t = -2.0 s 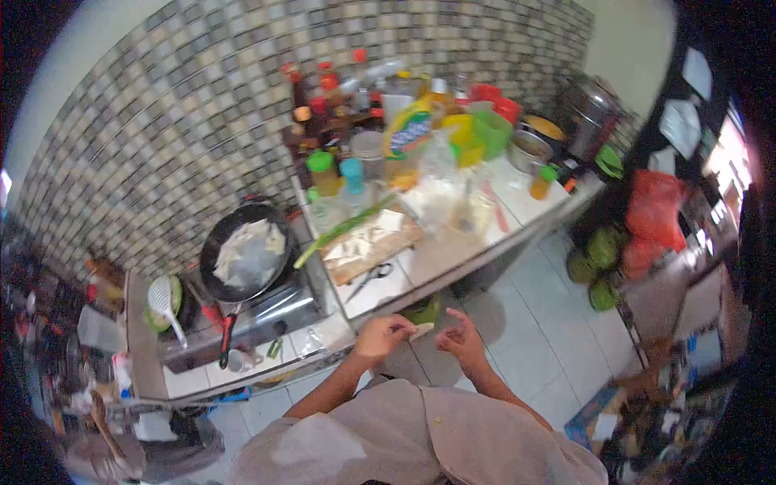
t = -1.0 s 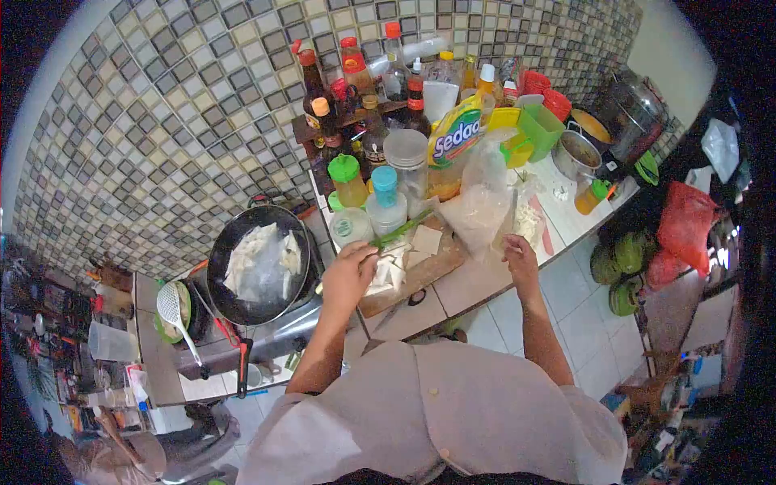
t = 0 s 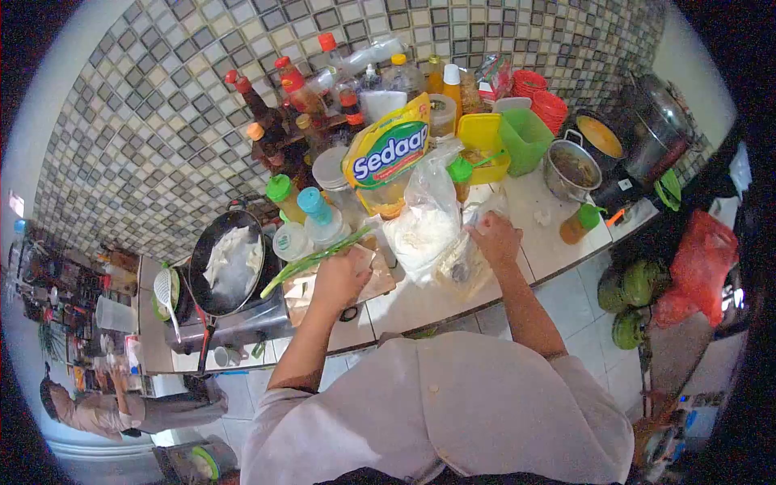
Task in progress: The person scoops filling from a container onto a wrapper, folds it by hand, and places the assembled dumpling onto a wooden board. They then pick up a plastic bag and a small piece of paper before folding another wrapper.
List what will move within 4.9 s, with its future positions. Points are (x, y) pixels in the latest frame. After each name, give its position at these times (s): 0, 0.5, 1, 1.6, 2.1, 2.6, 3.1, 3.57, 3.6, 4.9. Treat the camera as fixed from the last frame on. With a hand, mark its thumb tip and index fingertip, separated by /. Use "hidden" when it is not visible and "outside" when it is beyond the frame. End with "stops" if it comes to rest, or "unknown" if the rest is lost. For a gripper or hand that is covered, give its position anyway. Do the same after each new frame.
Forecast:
square dumpling wrapper: (364, 255) (363, 257) (436, 285) (449, 281) (448, 274) (446, 271) (444, 267) (461, 269) (461, 270) (444, 269)
metal spoon: (468, 258) (472, 251) (493, 245) (511, 254) (497, 263) (490, 253) (484, 230) (481, 256) (481, 256) (490, 241)
clear plastic container of filling: (466, 266) (466, 266) (477, 252) stops
left hand: (367, 272)/(360, 258) (367, 266)/(363, 243) (443, 287)/(438, 286) (447, 270)/(455, 276) (444, 265)/(452, 268) (442, 267)/(449, 267) (430, 262)/(442, 259) (444, 263)/(469, 261) (444, 264)/(471, 261) (425, 265)/(442, 260)
right hand: (471, 232)/(484, 224) (480, 225)/(491, 220) (523, 229)/(515, 228) (525, 249)/(526, 245) (516, 247)/(514, 252) (499, 244)/(496, 243) (528, 217)/(520, 215) (518, 234)/(514, 232) (519, 234)/(515, 231) (528, 209)/(521, 210)

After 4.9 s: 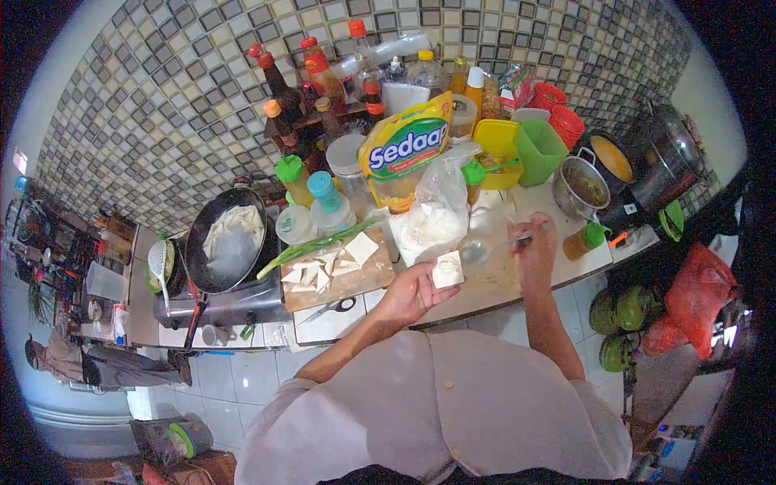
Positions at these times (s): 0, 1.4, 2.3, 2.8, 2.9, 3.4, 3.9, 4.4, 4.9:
square dumpling wrapper: (447, 269) (442, 263) (337, 267) hidden hidden hidden hidden hidden hidden
square dumpling wrapper: (361, 247) (361, 247) (361, 247) (361, 247) (361, 247) (356, 247) (336, 249) (363, 278) (439, 292)
metal spoon: (495, 247) (509, 258) stops
left hand: (431, 263)/(449, 260) (439, 269)/(454, 255) (334, 262)/(321, 219) (327, 269)/(348, 243) (323, 259)/(339, 232) (287, 282)/(294, 264) (296, 280)/(303, 265) (357, 297)/(365, 294) (435, 289)/(440, 289)
right hand: (539, 219)/(532, 219) (460, 274)/(457, 263) (471, 263)/(470, 248) (408, 276)/(408, 267) (376, 267)/(381, 258) (355, 263)/(361, 235) (340, 263)/(344, 229) (432, 262)/(432, 254) (523, 248)/(528, 248)

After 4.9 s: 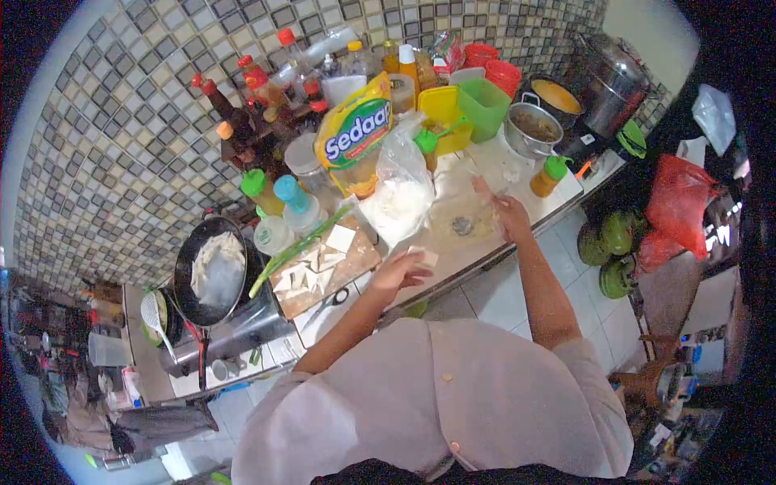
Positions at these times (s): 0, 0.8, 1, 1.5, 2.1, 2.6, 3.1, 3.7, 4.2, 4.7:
square dumpling wrapper: (423, 257) (444, 251) (444, 246) (444, 241) (447, 244) (448, 247) (449, 246) (493, 230) (487, 229) (476, 234)
metal spoon: (477, 218) (501, 210) (499, 219) (490, 223) (492, 219) (474, 231) (483, 201) (499, 224) (491, 223) (490, 220)
left hand: (419, 254)/(424, 254) (435, 237)/(442, 237) (432, 236)/(441, 235) (432, 236)/(445, 233) (435, 238)/(447, 234) (438, 239)/(450, 238) (444, 244)/(447, 243) (483, 238)/(491, 227) (471, 234)/(487, 229) (466, 238)/(479, 232)
right hand: (492, 198)/(497, 198) (513, 199)/(508, 200) (517, 208)/(510, 213) (515, 199)/(508, 202) (517, 204)/(507, 207) (493, 208)/(488, 209) (525, 189)/(514, 192) (529, 204)/(523, 206) (525, 204)/(511, 202) (525, 200)/(514, 200)

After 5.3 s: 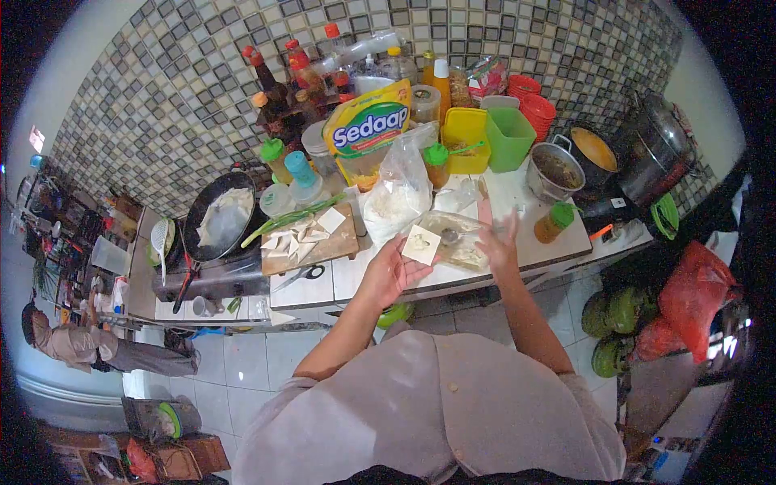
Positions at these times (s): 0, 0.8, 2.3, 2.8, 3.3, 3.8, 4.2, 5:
square dumpling wrapper: (421, 245) (372, 245) (294, 245) hidden hidden hidden hidden hidden
square dumpling wrapper: (331, 219) (331, 219) (331, 219) (331, 219) (335, 218) (418, 253) (453, 272) (448, 261)
metal spoon: (466, 235) (466, 235) (466, 235) (466, 235) (466, 235) (469, 230) (483, 232) (493, 252)
left hand: (403, 237)/(423, 236) (358, 255)/(375, 253) (294, 246)/(298, 245) (297, 225)/(295, 224) (333, 229)/(324, 217) (421, 264)/(414, 259) (445, 266)/(449, 267) (440, 260)/(453, 265)
right hand: (486, 230)/(499, 214) (378, 249)/(376, 243) (379, 258)/(393, 245) (426, 255)/(436, 242) (510, 242)/(516, 237) (495, 221)/(498, 226) (502, 232)/(499, 229) (516, 249)/(512, 250)

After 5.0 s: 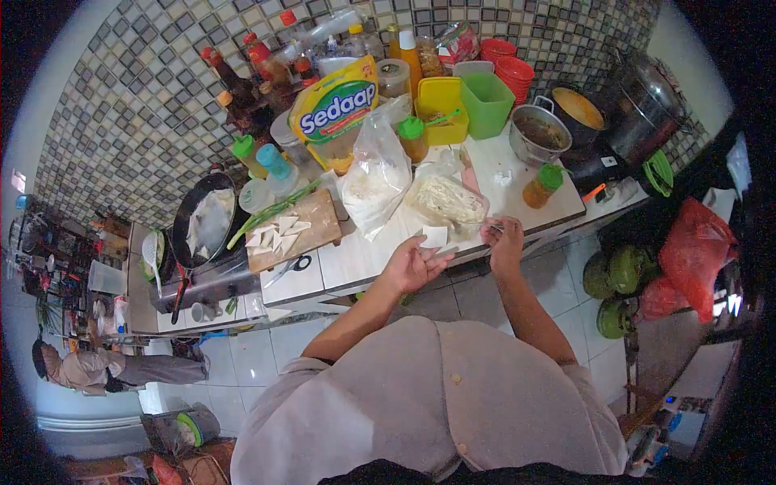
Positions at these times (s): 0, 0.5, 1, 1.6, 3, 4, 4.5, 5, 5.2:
square dumpling wrapper: (434, 236) (433, 238) (438, 215) (439, 225) (418, 222) (433, 227) (427, 218) stops
metal spoon: (480, 223) (478, 205) (471, 199) (465, 225) (444, 226) stops
left hand: (425, 237)/(440, 240) (420, 234)/(434, 236) (422, 208)/(439, 208) (423, 216)/(446, 210) (404, 212)/(419, 211) (418, 212)/(436, 216) (414, 208)/(432, 210) (411, 201)/(422, 204) (409, 205)/(421, 208)
right hand: (505, 218)/(501, 219) (518, 208)/(511, 209) (524, 199)/(515, 198) (523, 203)/(514, 200) (451, 238)/(435, 213) (450, 253)/(426, 238) (477, 247)/(461, 217) (457, 245)/(445, 217) (459, 248)/(448, 220)

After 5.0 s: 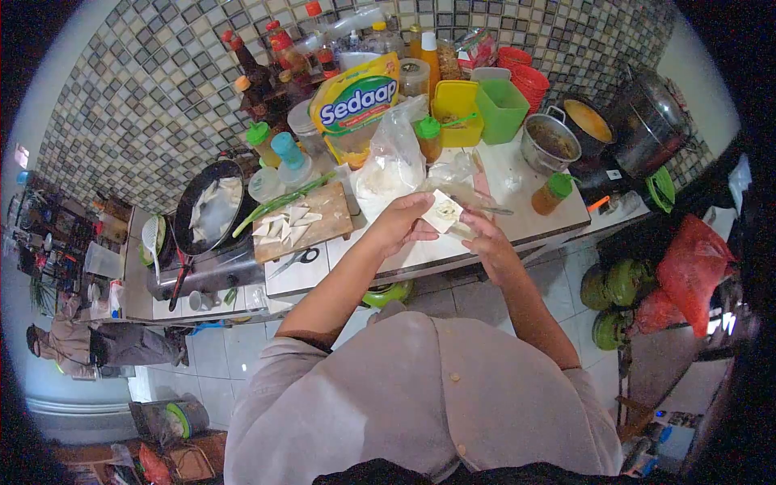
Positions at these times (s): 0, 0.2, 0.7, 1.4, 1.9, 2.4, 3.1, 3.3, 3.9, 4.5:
square dumpling wrapper: (443, 212) (441, 216) (450, 220) (462, 238) (468, 240) (461, 246) (347, 269) (295, 279) (274, 255) (295, 222)
left hand: (430, 197)/(439, 201) (428, 201)/(438, 205) (438, 204)/(448, 207) (455, 223)/(465, 222) (463, 263)/(477, 209) (461, 261)/(464, 207) (344, 279)/(348, 259) (289, 292)/(297, 286) (235, 309)/(244, 297) (225, 313)/(234, 303)
right hand: (471, 244)/(461, 216) (473, 247)/(464, 219) (488, 243)/(468, 213) (487, 241)/(485, 230) (472, 253)/(474, 231) (453, 246)/(470, 208) (352, 264)/(378, 221) (302, 276)/(317, 236) (266, 264)/(282, 226) (296, 223)/(300, 197)

